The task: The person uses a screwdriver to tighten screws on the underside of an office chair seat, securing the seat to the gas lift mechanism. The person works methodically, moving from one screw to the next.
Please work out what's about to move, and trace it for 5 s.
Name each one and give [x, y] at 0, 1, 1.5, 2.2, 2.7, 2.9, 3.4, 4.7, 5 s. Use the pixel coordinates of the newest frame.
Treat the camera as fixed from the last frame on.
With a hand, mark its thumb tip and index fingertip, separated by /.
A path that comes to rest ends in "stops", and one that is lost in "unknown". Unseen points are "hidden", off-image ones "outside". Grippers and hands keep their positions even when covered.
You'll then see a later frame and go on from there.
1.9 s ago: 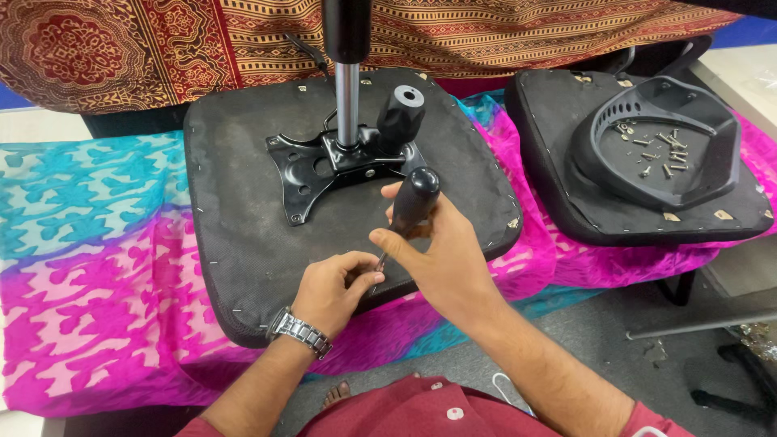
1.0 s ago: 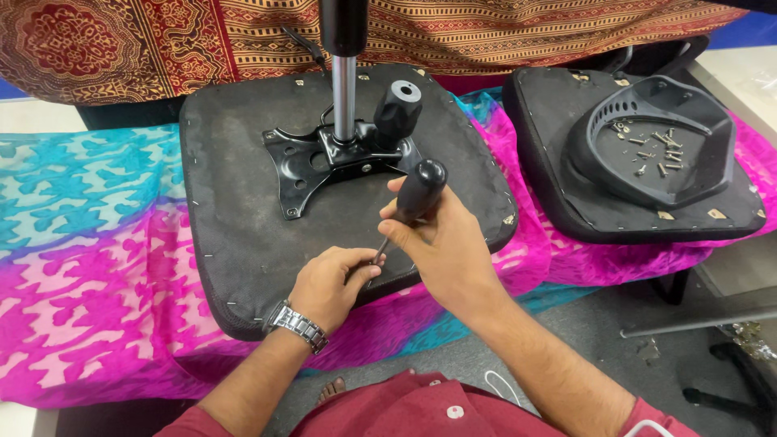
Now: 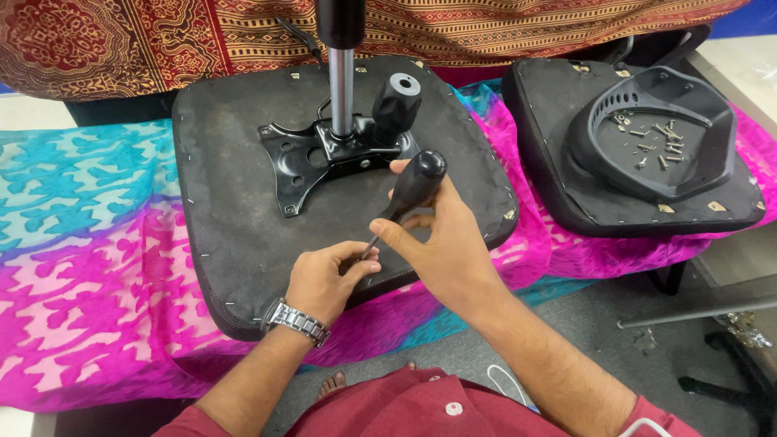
black-handled screwdriver: [402, 204] [394, 211] [403, 212] [374, 211] [394, 202] [386, 216] [382, 211] [401, 205] [400, 197]
right hand: [382, 233]/[400, 176] [379, 233]/[390, 175] [379, 226]/[403, 158] [369, 236]/[378, 187] [378, 225]/[385, 173] [364, 242]/[369, 193] [370, 237]/[370, 191] [383, 227]/[405, 165] [380, 216]/[397, 156]

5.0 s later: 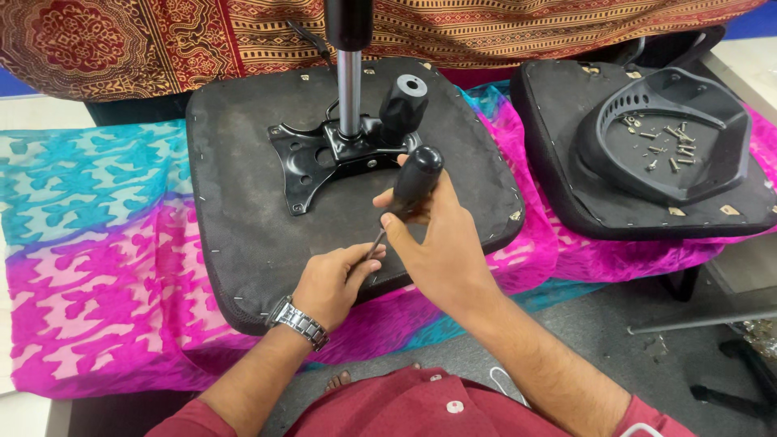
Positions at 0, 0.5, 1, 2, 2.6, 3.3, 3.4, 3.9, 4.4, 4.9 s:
black-handled screwdriver: [404, 198] [403, 191] [403, 202] [412, 202] [402, 216] [411, 208] [405, 217] [403, 208] [409, 203] [396, 207]
right hand: [384, 216]/[401, 157] [384, 220]/[404, 178] [380, 227]/[392, 184] [393, 221]/[403, 171] [374, 235]/[382, 188] [382, 229]/[401, 173] [375, 240]/[385, 190] [381, 230]/[401, 169] [393, 221]/[400, 170] [378, 237]/[393, 185]

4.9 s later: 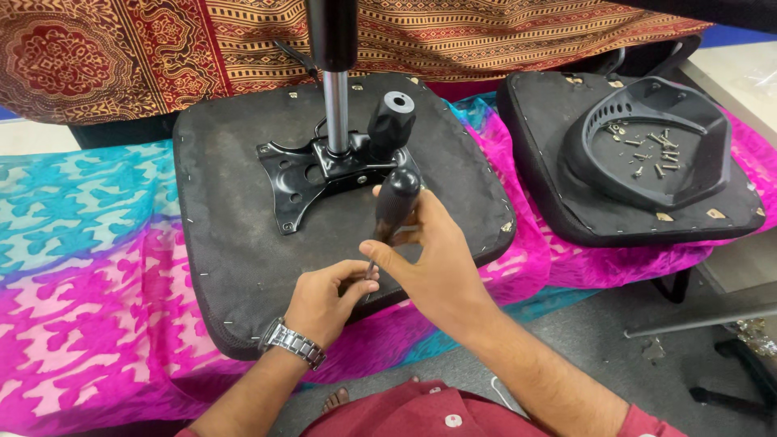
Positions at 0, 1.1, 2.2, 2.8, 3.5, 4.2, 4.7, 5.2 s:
black-handled screwdriver: [388, 218] [402, 223] [396, 214] [404, 211] [413, 222] [455, 283] [594, 271] [660, 242]
silver metal screw: [367, 295] [366, 297] [365, 282] [369, 276] [370, 281] [427, 274] [553, 264] [617, 231]
left hand: [374, 283]/[372, 267] [377, 289]/[376, 273] [374, 284]/[371, 267] [379, 282]/[373, 266] [384, 286]/[379, 271] [417, 264]/[422, 264] [547, 261]/[546, 255] [608, 231]/[600, 229]
right hand: [371, 249]/[385, 197] [384, 242]/[392, 192] [382, 236]/[391, 208] [379, 232]/[393, 190] [396, 240]/[402, 200] [427, 284]/[430, 270] [564, 264]/[561, 262] [636, 233]/[627, 232]

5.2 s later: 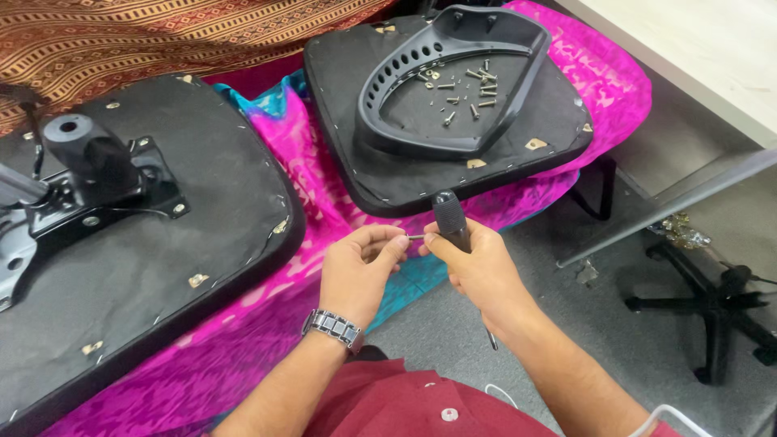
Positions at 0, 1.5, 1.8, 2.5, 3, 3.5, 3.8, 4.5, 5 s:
black-handled screwdriver: [459, 240] [457, 169] [462, 167] [417, 228] [342, 251] [262, 278] [227, 298] [179, 286] [204, 274]
silver metal screw: [415, 237] [432, 165] hidden hidden hidden hidden hidden hidden hidden
silver metal screw: [198, 280] [198, 280] [198, 280] [198, 280] [198, 280] [198, 280] [198, 280] [209, 333] [214, 330]
left hand: [403, 241]/[403, 235] [427, 161]/[428, 156] [413, 176]/[420, 169] [360, 282]/[355, 274] [281, 325]/[277, 306] [221, 329]/[214, 313] [223, 327]/[219, 313] [229, 326]/[222, 310] [232, 326]/[218, 318]
right hand: [429, 238]/[428, 233] [439, 163]/[433, 162] [459, 149]/[439, 165] [419, 208]/[398, 221] [322, 265]/[326, 245] [220, 297]/[237, 270] [194, 309]/[213, 280] [163, 313]/[177, 277] [188, 309]/[210, 265]

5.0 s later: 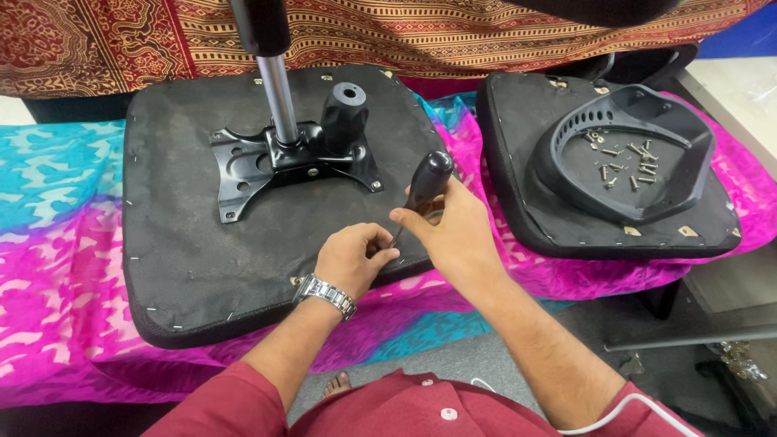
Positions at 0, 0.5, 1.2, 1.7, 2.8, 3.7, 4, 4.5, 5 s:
right hand: [400, 220]/[420, 195] [402, 223]/[415, 200] [401, 215]/[421, 192] [403, 209]/[423, 185] [398, 212]/[418, 178] [395, 203]/[415, 167] [392, 212]/[411, 176] [393, 205]/[406, 170] [393, 202]/[410, 172]

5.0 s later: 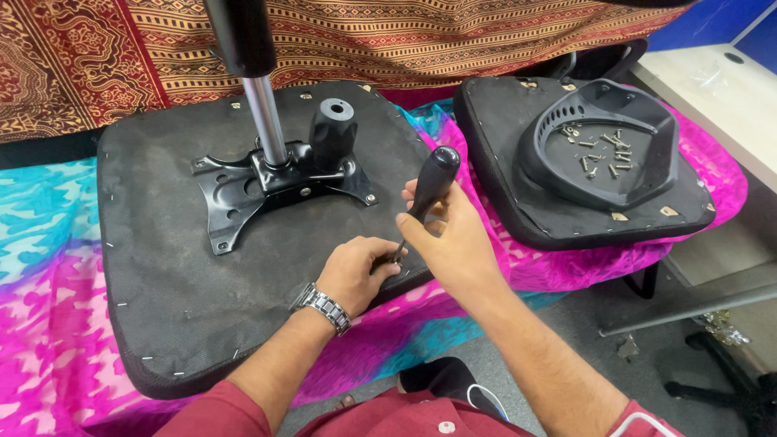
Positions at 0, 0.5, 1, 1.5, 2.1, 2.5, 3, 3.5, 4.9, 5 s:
right hand: [402, 217]/[414, 185] [398, 232]/[411, 208] [397, 220]/[409, 190] [409, 218]/[418, 180] [397, 224]/[410, 189] [395, 224]/[405, 184] [404, 220]/[415, 183] [397, 226]/[413, 196] stops

